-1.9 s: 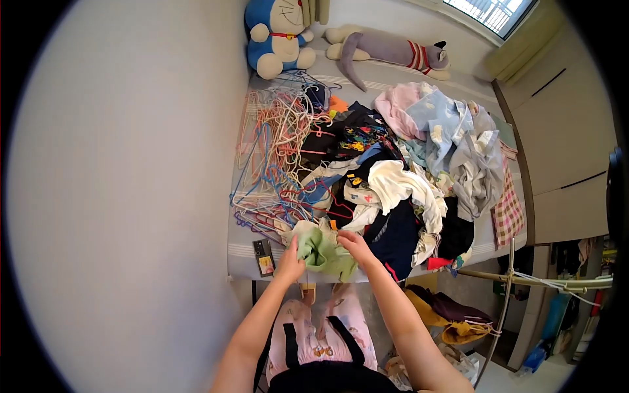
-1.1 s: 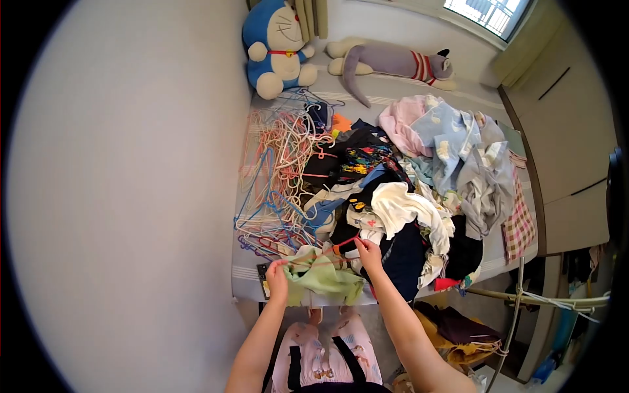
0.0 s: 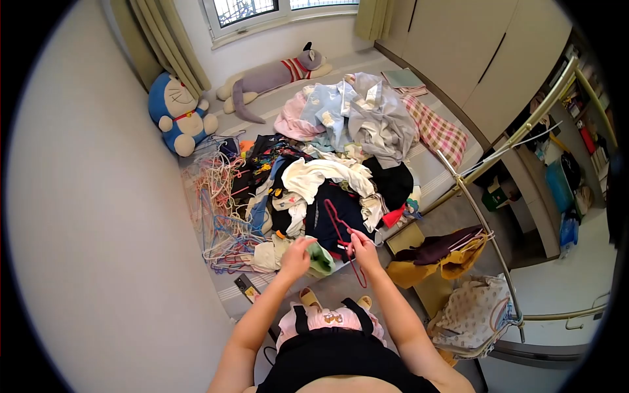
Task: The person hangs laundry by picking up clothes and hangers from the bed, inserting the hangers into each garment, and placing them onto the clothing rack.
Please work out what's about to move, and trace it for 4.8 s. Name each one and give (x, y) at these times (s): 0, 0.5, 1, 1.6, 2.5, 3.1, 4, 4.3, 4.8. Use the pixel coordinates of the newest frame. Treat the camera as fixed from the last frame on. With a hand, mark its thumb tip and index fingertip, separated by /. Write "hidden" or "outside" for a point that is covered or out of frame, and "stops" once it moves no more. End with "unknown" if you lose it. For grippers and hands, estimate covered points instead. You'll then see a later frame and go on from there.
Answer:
light green garment: (318, 257) (333, 252) (380, 268) (370, 251) (379, 234) (361, 244) (396, 242) (418, 233) (430, 242)
red plastic hanger: (344, 241) (406, 262) (438, 252) (424, 235) (407, 213) (404, 236) (433, 237) (452, 227) (471, 221)
left hand: (306, 252)/(315, 241) (385, 259)/(391, 247) (417, 251)/(419, 245) (408, 234)/(409, 229) (384, 213)/(388, 211) (366, 199)/(354, 206) (399, 209)/(398, 206) (436, 229)/(434, 227) (458, 233)/(462, 226)
right hand: (352, 235)/(347, 231) (391, 256)/(388, 255) (428, 262)/(430, 259) (403, 248)/(406, 248) (419, 223)/(424, 217) (409, 239)/(409, 237) (431, 238)/(427, 240) (453, 233)/(449, 229) (473, 226)/(470, 226)

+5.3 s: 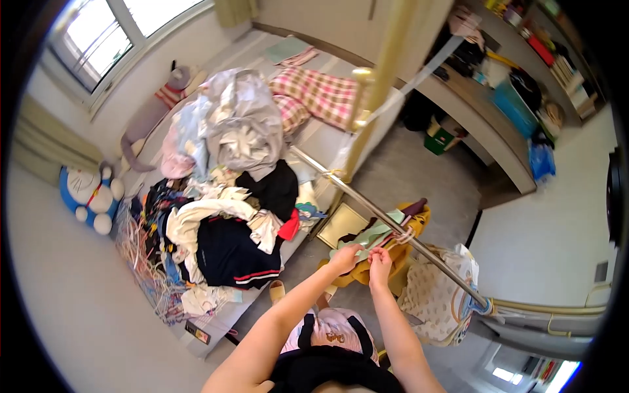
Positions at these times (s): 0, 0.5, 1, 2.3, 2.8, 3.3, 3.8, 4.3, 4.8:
cream white garment: (201, 216) (201, 216) (181, 220) (205, 297) (181, 308) (181, 312) (181, 312) (182, 308) (178, 300)
blue plastic hanger: hidden hidden hidden hidden (165, 291) (165, 291) (167, 291) (162, 286) (152, 257)
left hand: (357, 257)/(362, 249) (209, 259)/(208, 257) (185, 236)/(184, 241) (194, 315)/(188, 300) (170, 327)/(164, 316) (174, 326)/(169, 320) (174, 325)/(169, 319) (173, 320)/(168, 314) (166, 305)/(159, 299)
right hand: (375, 253)/(373, 249) (250, 252)/(247, 252) (211, 256)/(211, 251) (209, 292)/(201, 293) (180, 297)/(175, 298) (179, 284)/(180, 280) (172, 287)/(178, 284) (170, 273)/(171, 278) (161, 252)/(159, 257)

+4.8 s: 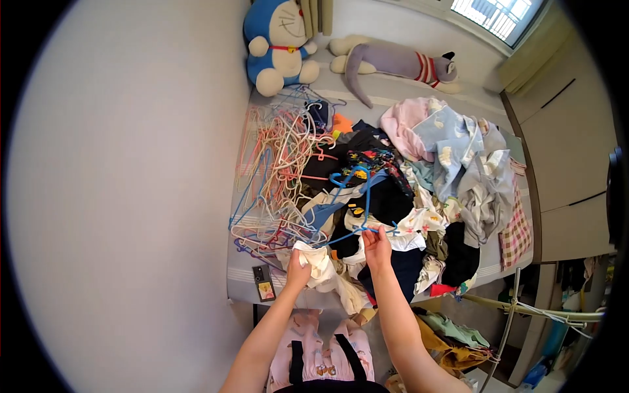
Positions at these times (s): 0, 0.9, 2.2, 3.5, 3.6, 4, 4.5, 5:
cream white garment: (320, 267) (396, 280) (428, 288) (445, 305) (440, 300) (430, 303) (438, 298) (429, 312)
blue plastic hanger: (356, 211) (476, 301) (478, 345) (507, 332) (506, 328) (485, 328) (480, 322) (489, 337)
left hand: (308, 264)/(301, 247) (443, 300)/(445, 285) (454, 310)/(463, 297) (488, 334)/(486, 331) (482, 326)/(478, 322) (455, 326)/(454, 322) (457, 316)/(458, 312) (469, 329)/(466, 325)
right hand: (383, 226)/(374, 227) (479, 308)/(471, 300) (488, 352)/(481, 352) (476, 344)/(479, 338) (471, 349)/(473, 344) (480, 337)/(484, 336) (488, 338)/(491, 336) (473, 337)/(478, 336)

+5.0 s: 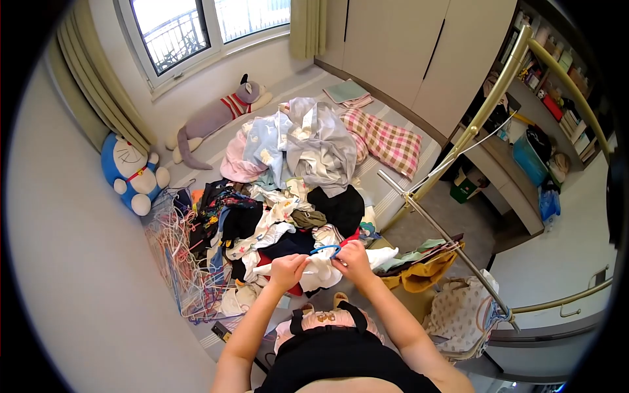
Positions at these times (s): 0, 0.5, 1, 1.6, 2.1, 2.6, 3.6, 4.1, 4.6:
light green garment: (413, 254) (413, 254) (413, 254) (406, 252) (396, 291) stops
cream white garment: (322, 268) (330, 259) (380, 267) (399, 243) (417, 257) stops
blue plastic hanger: (325, 251) (375, 251) (409, 249) (439, 225) (455, 253) stops
navy garment with striped trim: (293, 245) (293, 245) (293, 245) (293, 245) (293, 245) (293, 245) (261, 242) (250, 286) (208, 324)
left hand: (306, 258)/(303, 257) (274, 249)/(271, 242) (384, 279)/(382, 267) (403, 244)/(409, 237) (426, 271)/(430, 264) (403, 273)/(407, 268) (297, 278)/(294, 279) (282, 296)/(274, 287) (220, 332)/(214, 330)
right hand: (334, 260)/(337, 256) (376, 262)/(376, 267) (398, 257)/(398, 252) (422, 258)/(422, 250) (435, 279)/(435, 272) (413, 266)/(412, 265) (289, 269)/(302, 252) (293, 294)/(277, 287) (272, 282)/(267, 279)

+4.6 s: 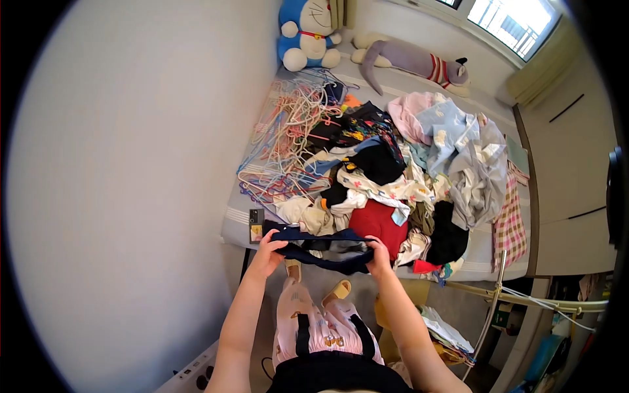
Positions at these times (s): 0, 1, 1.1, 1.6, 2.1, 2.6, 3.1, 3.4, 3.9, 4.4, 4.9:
navy garment with striped trim: (319, 250) (287, 219) (289, 218) (302, 220) (340, 232) (380, 271) (384, 259) (378, 252) (375, 261) (388, 294) (432, 318)
pale blue plastic hanger: hidden (275, 171) (281, 171) (361, 210) (413, 279) (454, 281) (430, 275) (422, 270) (416, 277) (438, 321) (477, 341)
left hand: (285, 241)/(281, 235) (264, 193)/(264, 193) (264, 192)/(264, 192) (294, 199)/(285, 196) (394, 254)/(383, 236) (424, 279)/(423, 271) (398, 256)/(395, 248) (393, 244)/(389, 236) (392, 241)/(396, 235) (418, 271)/(431, 260) (461, 340)/(464, 336)
right hand: (367, 243)/(366, 236) (292, 174)/(294, 172) (294, 175)/(295, 174) (364, 206)/(362, 203) (408, 268)/(406, 266) (443, 299)/(449, 294) (428, 302)/(434, 300) (415, 311)/(422, 309) (424, 293)/(424, 294) (433, 331)/(429, 327) (466, 340)/(470, 335)

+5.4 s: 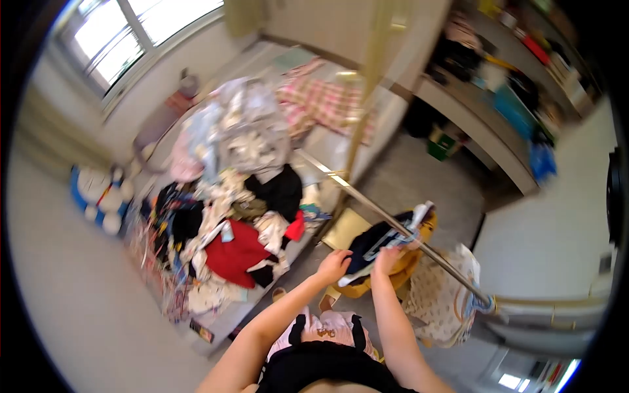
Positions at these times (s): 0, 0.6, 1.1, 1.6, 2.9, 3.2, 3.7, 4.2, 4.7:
white garment with colorful print: (216, 211) (216, 211) (221, 233) (213, 244) (202, 234) (228, 243) (264, 238) (263, 257) (247, 246)
red plastic hanger: hidden hidden hidden hidden (192, 270) (205, 230) (262, 207) (280, 242) (264, 262)
left hand: (349, 260)/(350, 253) (213, 276)/(214, 274) (188, 254)/(188, 254) (178, 282)/(181, 279) (183, 262)/(188, 256) (208, 274)/(204, 272) (287, 271)/(278, 259) (232, 267)/(237, 256) (223, 239)/(220, 239)
right hand: (384, 247)/(395, 240) (247, 265)/(243, 263) (215, 274)/(213, 273) (187, 262)/(191, 262) (200, 279)/(203, 273) (234, 250)/(239, 261) (291, 244)/(288, 258) (304, 260)/(306, 260) (299, 278)/(302, 275)

